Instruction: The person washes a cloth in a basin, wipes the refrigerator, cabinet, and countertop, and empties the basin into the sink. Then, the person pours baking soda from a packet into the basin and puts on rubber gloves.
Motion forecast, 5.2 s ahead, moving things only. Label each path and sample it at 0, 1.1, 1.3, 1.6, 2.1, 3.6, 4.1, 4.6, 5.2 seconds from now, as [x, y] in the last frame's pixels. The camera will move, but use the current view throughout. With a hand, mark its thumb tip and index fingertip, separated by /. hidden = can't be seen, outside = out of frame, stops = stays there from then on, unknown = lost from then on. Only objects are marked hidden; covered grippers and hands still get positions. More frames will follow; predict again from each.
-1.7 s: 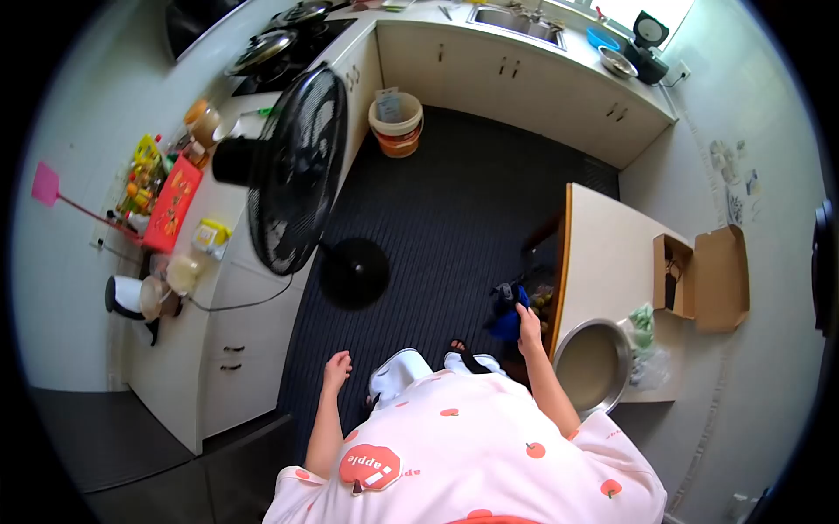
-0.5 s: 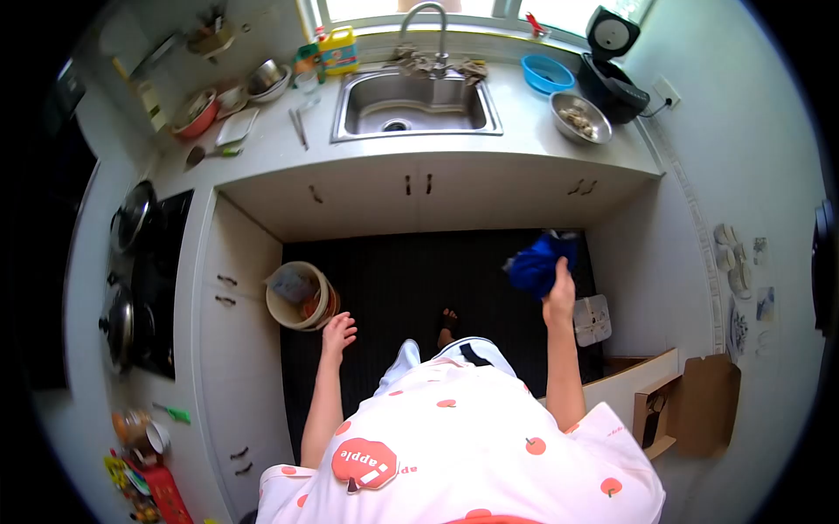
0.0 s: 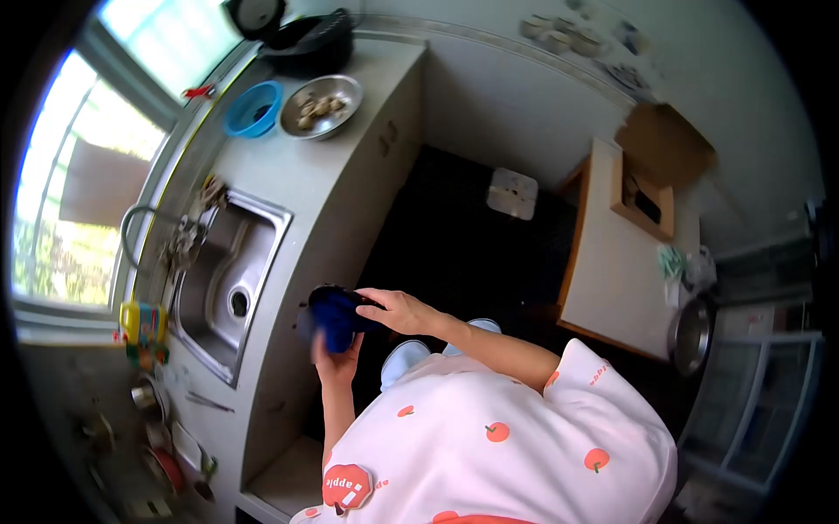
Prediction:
blue cleaning cloth: [336, 316] [620, 301] [672, 322] [699, 344] [690, 345] [694, 343] [684, 339] [681, 338] [692, 337]
left hand: [320, 329]/[332, 316] [619, 305]/[614, 299] [669, 329]/[669, 323] [697, 339]/[695, 327] [684, 348]/[691, 334] [698, 329]/[689, 335] [680, 335]/[680, 322] [681, 326]/[675, 330] [681, 326]/[682, 330]
right hand: [360, 309]/[357, 294] [657, 324]/[642, 322] [681, 334]/[670, 325] [703, 359]/[701, 358] [692, 357]/[699, 350] [703, 335]/[700, 339] [688, 339]/[696, 332] [687, 334]/[691, 332] [710, 327]/[706, 331]

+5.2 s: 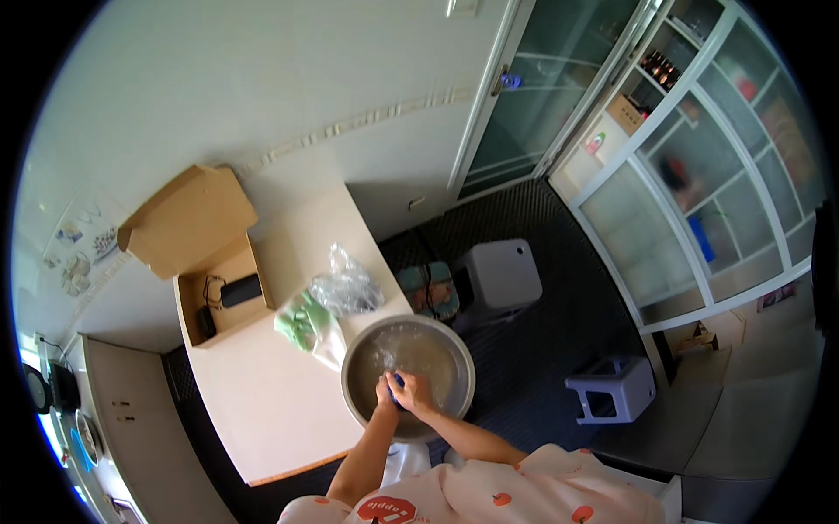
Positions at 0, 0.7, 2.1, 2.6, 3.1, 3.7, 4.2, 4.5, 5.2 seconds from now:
blue cleaning cloth: [397, 386] [400, 389] [403, 386] [405, 377] [403, 394] [409, 397] [397, 399] [405, 389] [405, 406]
left hand: [386, 370]/[398, 368] [392, 388]/[373, 371] [391, 381]/[372, 374] [392, 387]/[390, 372] [407, 380]/[402, 376] [388, 375]/[415, 382] [387, 383]/[402, 379] [398, 385]/[397, 375] [435, 435]/[439, 429]
right hand: [386, 374]/[394, 376] [403, 387]/[417, 359] [412, 369]/[421, 362] [414, 387]/[422, 364] [401, 413]/[403, 396] [420, 370]/[406, 365] [385, 394]/[394, 391] [425, 366]/[422, 367] [390, 403]/[385, 409]

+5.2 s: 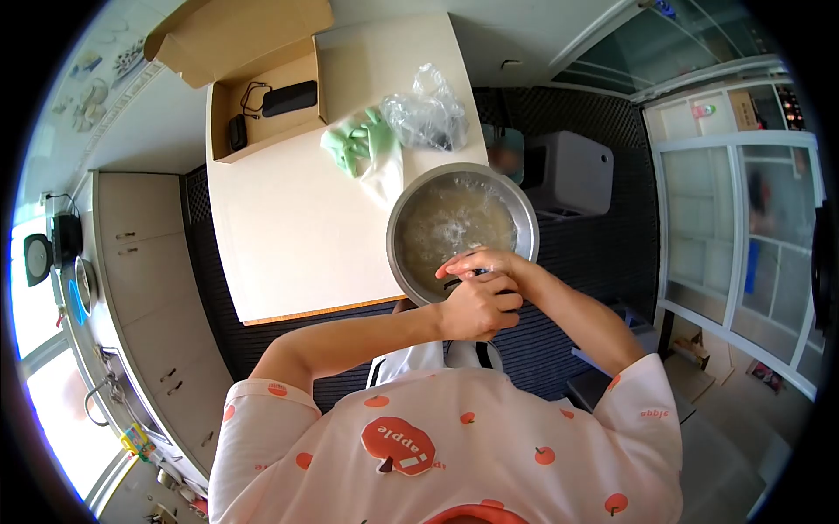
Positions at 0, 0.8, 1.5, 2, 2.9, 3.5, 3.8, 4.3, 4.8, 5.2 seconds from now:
blue cleaning cloth: [472, 278] [472, 278] [606, 431] [612, 475] [630, 515] outside outside outside stops
left hand: [496, 326]/[506, 321] [501, 314]/[507, 310] [607, 418]/[605, 412] [616, 460]/[609, 464] [635, 521]/[634, 523] [677, 507]/[682, 508] [676, 519]/[681, 519] stops
right hand: [452, 268]/[442, 273] [451, 256]/[450, 253] [616, 441]/[624, 436] [622, 490]/[630, 487] [629, 507]/[625, 510] outside unknown

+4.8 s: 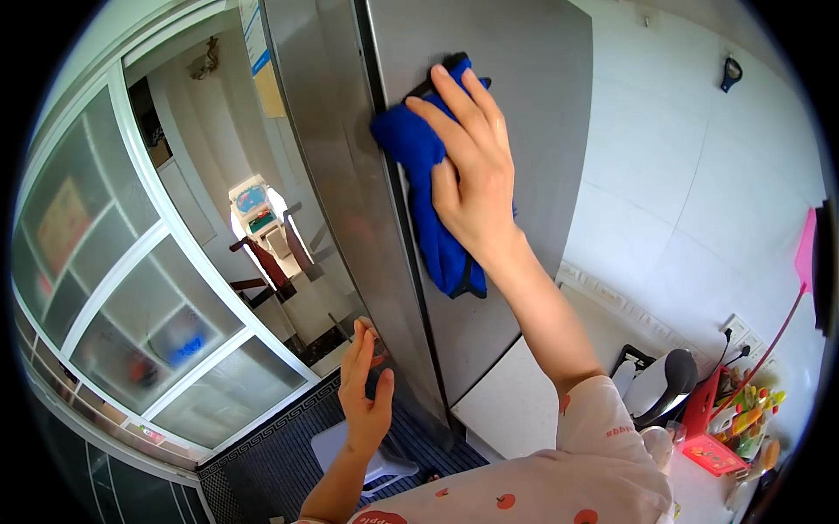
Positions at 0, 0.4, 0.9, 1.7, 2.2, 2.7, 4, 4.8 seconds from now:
blue cleaning cloth: [435, 177] [446, 188] [448, 237] [450, 179] [416, 145] [450, 297] hidden [414, 157]
right hand: [456, 156]/[418, 109] [466, 177]/[428, 131] [467, 224]/[436, 186] [467, 175]/[436, 136] [403, 130]/[405, 49] [428, 309]/[420, 275] unknown

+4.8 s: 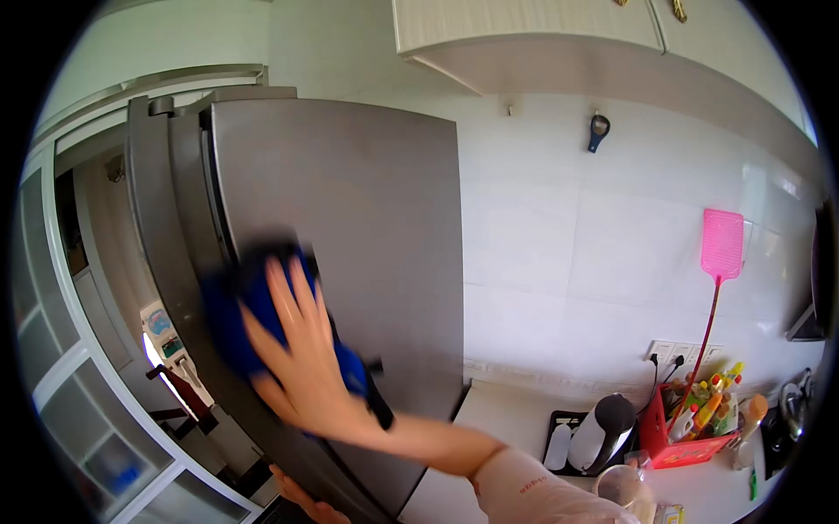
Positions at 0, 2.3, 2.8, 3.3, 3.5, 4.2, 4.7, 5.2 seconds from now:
blue cleaning cloth: [279, 327] hidden [761, 143] [505, 379] [490, 482] [494, 491] stops

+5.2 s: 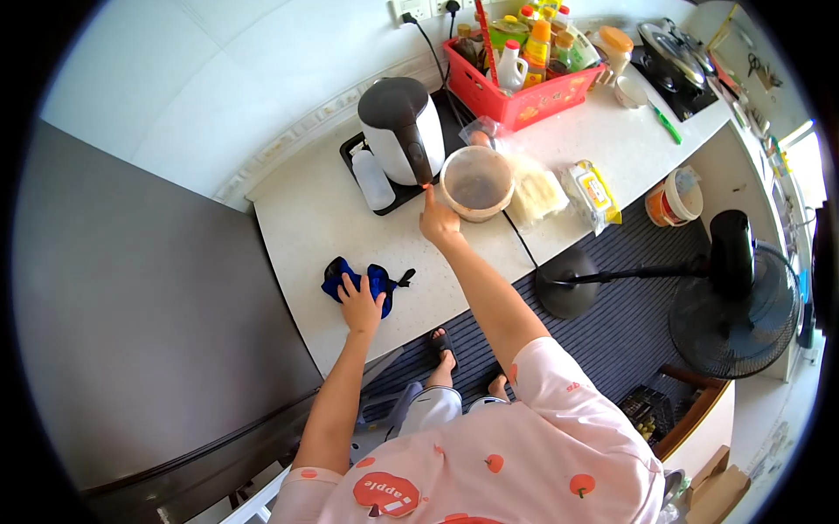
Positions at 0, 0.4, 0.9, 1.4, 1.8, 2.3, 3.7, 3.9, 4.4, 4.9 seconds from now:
blue cleaning cloth: [359, 286] [394, 294] [392, 283] [392, 313] [389, 300] [393, 292] [390, 313] stops
translucent round plastic tub: [476, 183] [476, 183] [479, 192] [381, 259] [307, 254] stops
clear plastic bag of pale food: [535, 193] [535, 193] [535, 193] [535, 193] [535, 193] [541, 185] [430, 316] [410, 325] [304, 344] hidden
left hand: [382, 296]/[364, 276] [400, 304]/[399, 289] [402, 301]/[400, 284] [407, 328]/[402, 310] [410, 326]/[405, 314] [406, 309]/[398, 289] [446, 346]/[392, 314] [419, 353]/[366, 316] [336, 419]/[247, 374] [278, 502]/[222, 483]
right hand: [423, 214]/[431, 187] [460, 275]/[461, 269] [486, 215]/[487, 218] [403, 274]/[406, 273] [323, 268]/[334, 270] [493, 173]/[520, 137] [460, 321]/[438, 263] [427, 307]/[408, 267] [333, 369]/[296, 271] unknown

